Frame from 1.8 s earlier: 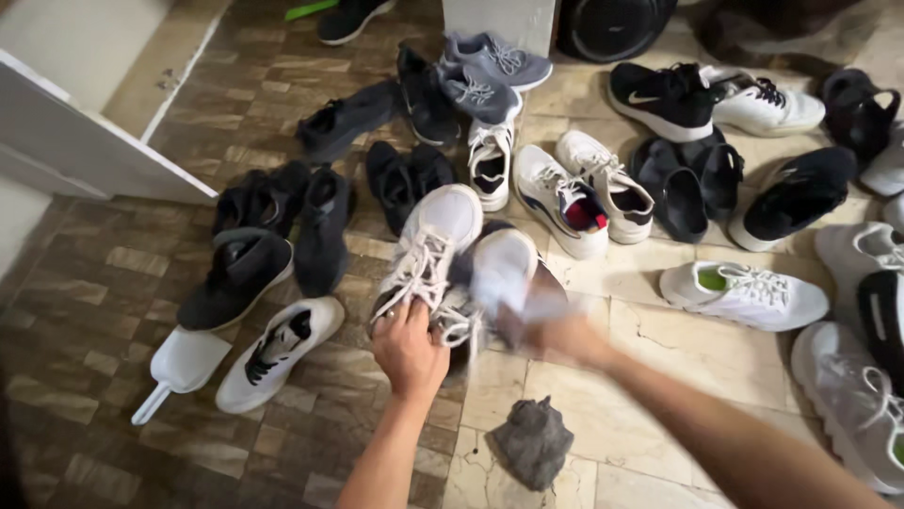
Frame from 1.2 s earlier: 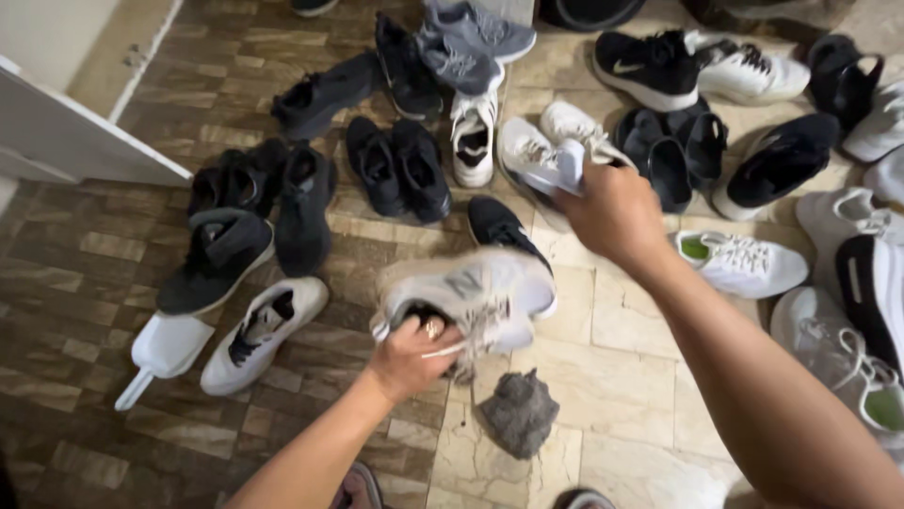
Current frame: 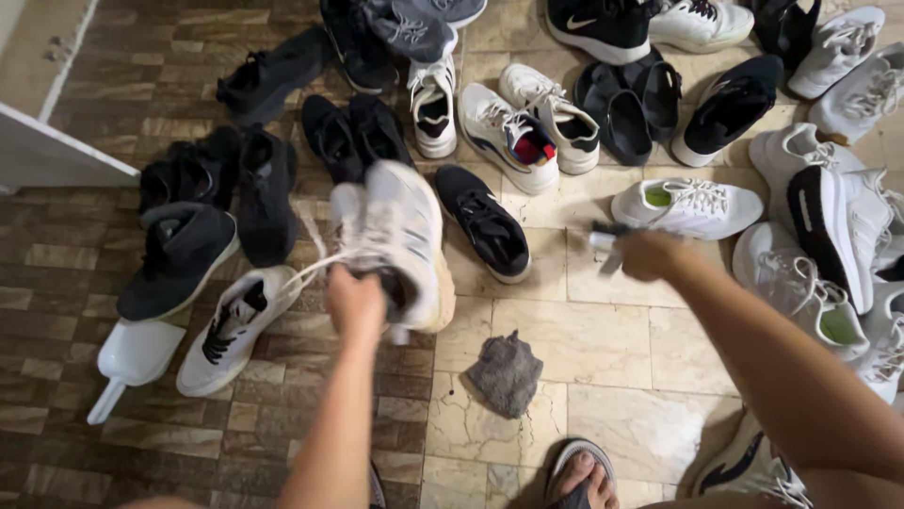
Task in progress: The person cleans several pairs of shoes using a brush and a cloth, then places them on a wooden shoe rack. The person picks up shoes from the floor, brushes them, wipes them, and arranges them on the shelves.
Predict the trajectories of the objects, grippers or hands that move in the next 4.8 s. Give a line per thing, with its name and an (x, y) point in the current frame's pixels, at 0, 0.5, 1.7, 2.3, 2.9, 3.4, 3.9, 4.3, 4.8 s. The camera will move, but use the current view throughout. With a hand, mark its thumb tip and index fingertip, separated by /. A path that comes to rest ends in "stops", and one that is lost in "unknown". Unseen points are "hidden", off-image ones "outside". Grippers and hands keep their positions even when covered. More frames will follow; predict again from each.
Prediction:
beige New Balance sneaker: (350, 233) (377, 279) (380, 275) outside hidden hidden hidden hidden hidden
beige New Balance sneaker: (407, 243) (430, 272) (506, 210) outside hidden hidden hidden hidden hidden
white hand brush with black bristles: (610, 243) (619, 291) (619, 291) (619, 291) hidden hidden hidden hidden hidden
left hand: (372, 275)/(361, 270) (369, 304)/(365, 302) (407, 331)/(400, 315) (271, 326)/(301, 118) unknown
right hand: (624, 278)/(625, 272) (597, 308)/(609, 308) (566, 254)/(533, 237) (416, 311)/(383, 203) unknown

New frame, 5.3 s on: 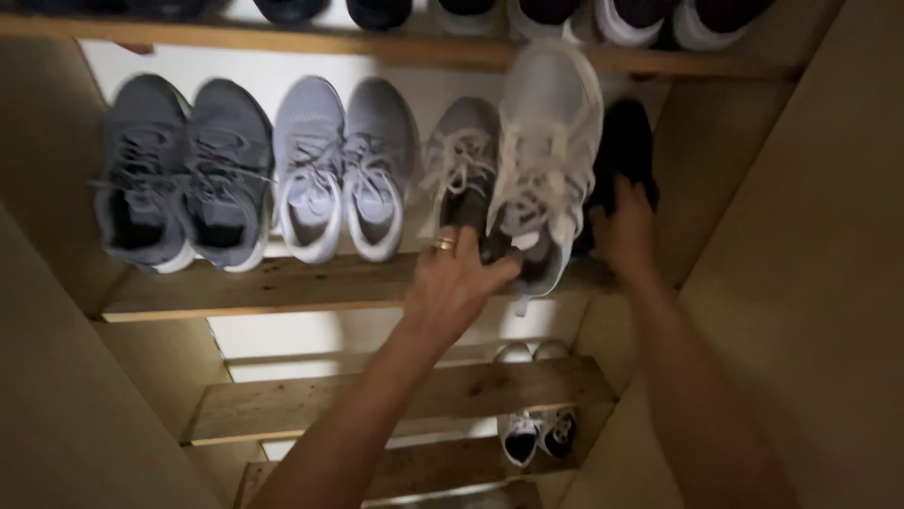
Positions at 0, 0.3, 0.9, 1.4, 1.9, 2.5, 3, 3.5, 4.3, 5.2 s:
beige New Balance sneaker: (460, 170) (454, 191) (421, 189) (420, 173) (409, 181) (349, 144) stops
beige New Balance sneaker: (544, 170) (526, 188) (489, 194) (481, 175) (468, 184) (426, 167) stops
black Nike sneaker: (541, 186) (574, 193) (514, 181) stops
black Nike sneaker: (626, 156) (620, 173) (587, 189) stops
light lavender-grey sneaker: (309, 167) (309, 167) (309, 167) (309, 167) (309, 167) (236, 149) (256, 147) (258, 154) (286, 176) (262, 182)
light lavender-grey sneaker: (377, 167) (377, 167) (377, 167) (377, 167) (377, 167) (304, 160) (327, 152) (329, 173) (351, 183) (337, 179)
left hand: (486, 269)/(509, 263) (482, 283)/(492, 278) (445, 286)/(474, 245) (437, 264)/(453, 232) (433, 280)/(448, 241) (297, 200)/(280, 162) (296, 206)/(287, 172) (313, 223)/(306, 165) (292, 198)/(301, 171) (239, 228)/(228, 164)
right hand: (594, 208)/(615, 176) (592, 225)/(615, 192) (516, 237)/(520, 183) (504, 222)/(497, 177) (498, 226)/(489, 183) (328, 208)/(321, 156) (326, 200)/(329, 174) (320, 200)/(325, 167) (369, 212)/(338, 171) (357, 181)/(355, 132)

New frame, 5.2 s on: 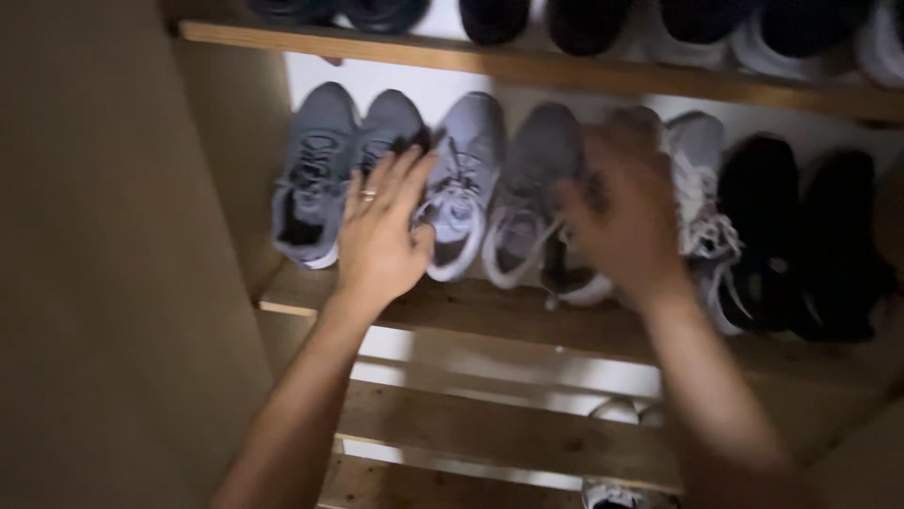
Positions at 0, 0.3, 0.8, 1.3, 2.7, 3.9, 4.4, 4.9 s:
beige New Balance sneaker: (600, 212) (600, 212) (600, 212) (600, 212) (652, 183) (646, 202) stops
beige New Balance sneaker: (698, 198) (698, 198) (698, 198) (707, 245) (744, 212) (770, 215) stops
black Nike sneaker: (759, 233) (759, 233) (759, 233) (759, 233) (759, 233) (875, 227) outside outside
black Nike sneaker: (839, 243) (839, 243) (839, 243) (839, 243) (839, 243) outside outside outside
light lavender-grey sneaker: (530, 191) (526, 212) (534, 209) (553, 195) (528, 195) stops
left hand: (413, 223)/(420, 157) (387, 199)/(372, 159) (509, 262)/(513, 203) (571, 303)/(600, 249) (666, 244)/(696, 207) (795, 322)/(800, 316) (692, 320)/(747, 273) (690, 379)/(715, 324)
right hand: (552, 197)/(564, 142) (492, 178)/(512, 128) (526, 146)/(552, 103) (688, 221)/(715, 162) (708, 273)/(744, 213) (860, 275)/(897, 261) (749, 316)/(795, 270) (720, 350)/(748, 309)

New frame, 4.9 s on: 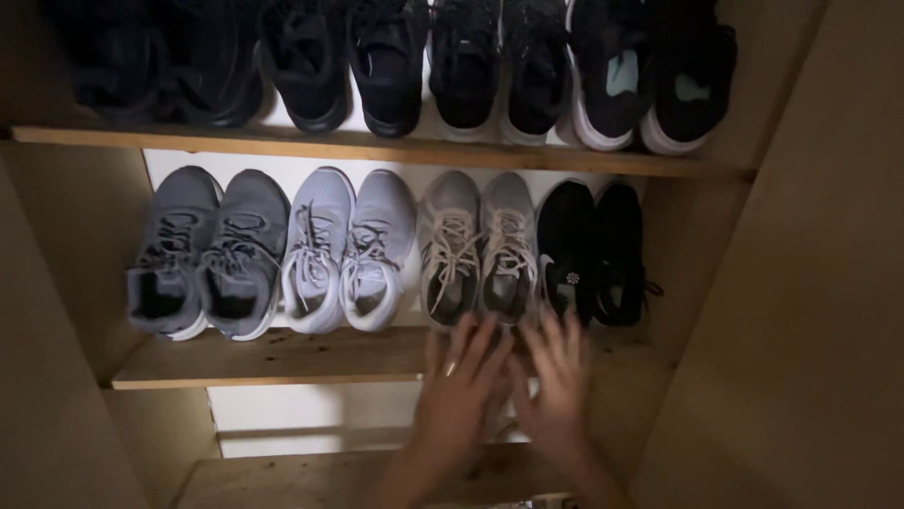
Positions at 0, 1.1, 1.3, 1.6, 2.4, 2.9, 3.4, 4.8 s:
left hand: (502, 394)/(506, 342) outside outside outside outside outside unknown
right hand: (514, 363)/(523, 326) outside outside outside outside outside unknown

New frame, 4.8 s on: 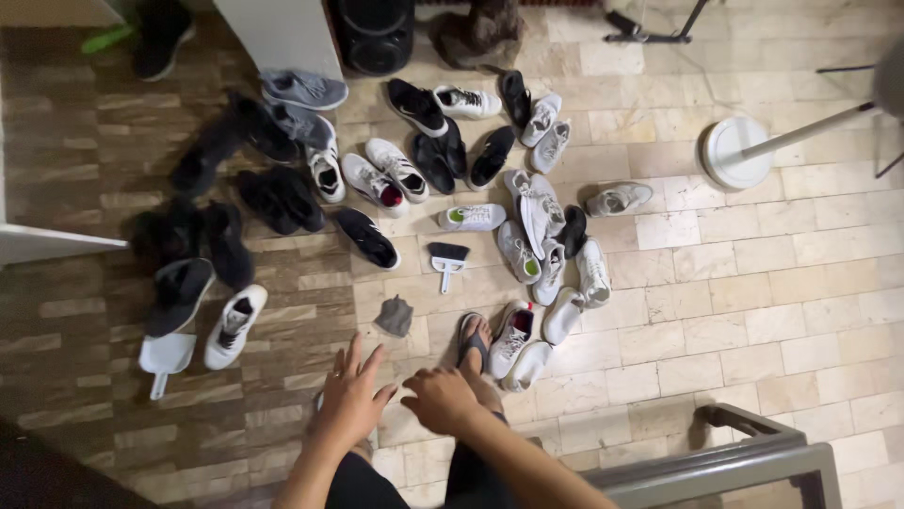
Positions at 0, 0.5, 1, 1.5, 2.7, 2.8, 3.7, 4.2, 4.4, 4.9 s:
black sneaker with white stripes and sole: (367, 238) (367, 238) (381, 251) (390, 251) (378, 252) (380, 253) (417, 240) (420, 252) stops
all-black sneaker: (295, 198) (295, 198) (295, 198) (295, 198) (295, 198) (295, 198) (333, 263) (350, 292) stops
all-black sneaker: (264, 202) (264, 202) (264, 202) (264, 202) (264, 202) (264, 202) (321, 249) (345, 278) stops
left hand: (392, 389)/(381, 343) (430, 301)/(422, 277) (412, 269)/(408, 251) (400, 267)/(396, 264) (383, 265)/(385, 254) (371, 254)/(370, 242) (326, 295)/(322, 283) (325, 313)/(330, 308) (336, 304)/(332, 307) (344, 288)/(340, 291)
right hand: (406, 400)/(407, 384) (446, 296)/(451, 292) (447, 246)/(444, 236) (449, 257)/(449, 250) (418, 268)/(402, 258) (407, 281)/(389, 270) (456, 254)/(443, 252) (469, 272)/(464, 265) (481, 270)/(473, 264) (482, 279)/(468, 273)

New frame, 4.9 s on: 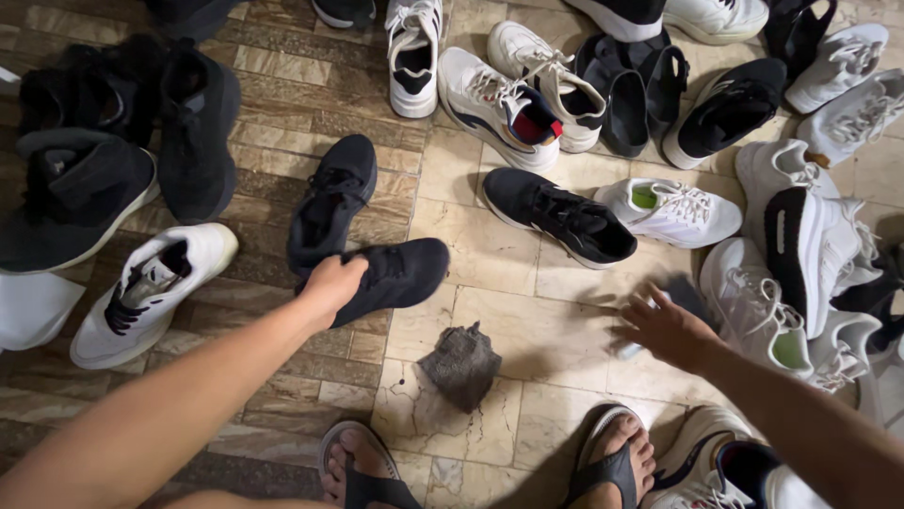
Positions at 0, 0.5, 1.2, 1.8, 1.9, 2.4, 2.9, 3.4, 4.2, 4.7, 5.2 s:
white hand brush with black bristles: (664, 311) (644, 57) (591, 118) (549, 103) (593, 124) (714, 39) (386, 348) (692, 62) (442, 179) (448, 171) (470, 172)
all-black sneaker: (384, 277) (476, 101) (389, 114) (399, 118) (375, 115) (439, 72) (367, 44) (293, 52) (293, 52) (318, 31) (416, 257)
left hand: (365, 262)/(358, 269) (426, 121)/(440, 106) (429, 177)/(421, 171) (394, 191)/(416, 179) (388, 185)/(403, 175) (385, 71)/(415, 62) (295, 29)/(348, 26) (432, 136)/(438, 82) (220, 20)/(207, 31) (340, 39)/outside (402, 260)/(441, 270)
right hand: (644, 344)/(615, 322) (608, 91)/(616, 86) (565, 134)/(578, 110) (546, 133)/(554, 133) (584, 118)/(589, 125) (602, 78)/(600, 41) (411, 337)/(390, 331) (667, 98)/(662, 86) (439, 237)/(432, 211) (434, 232)/(433, 205) (470, 208)/(469, 194)

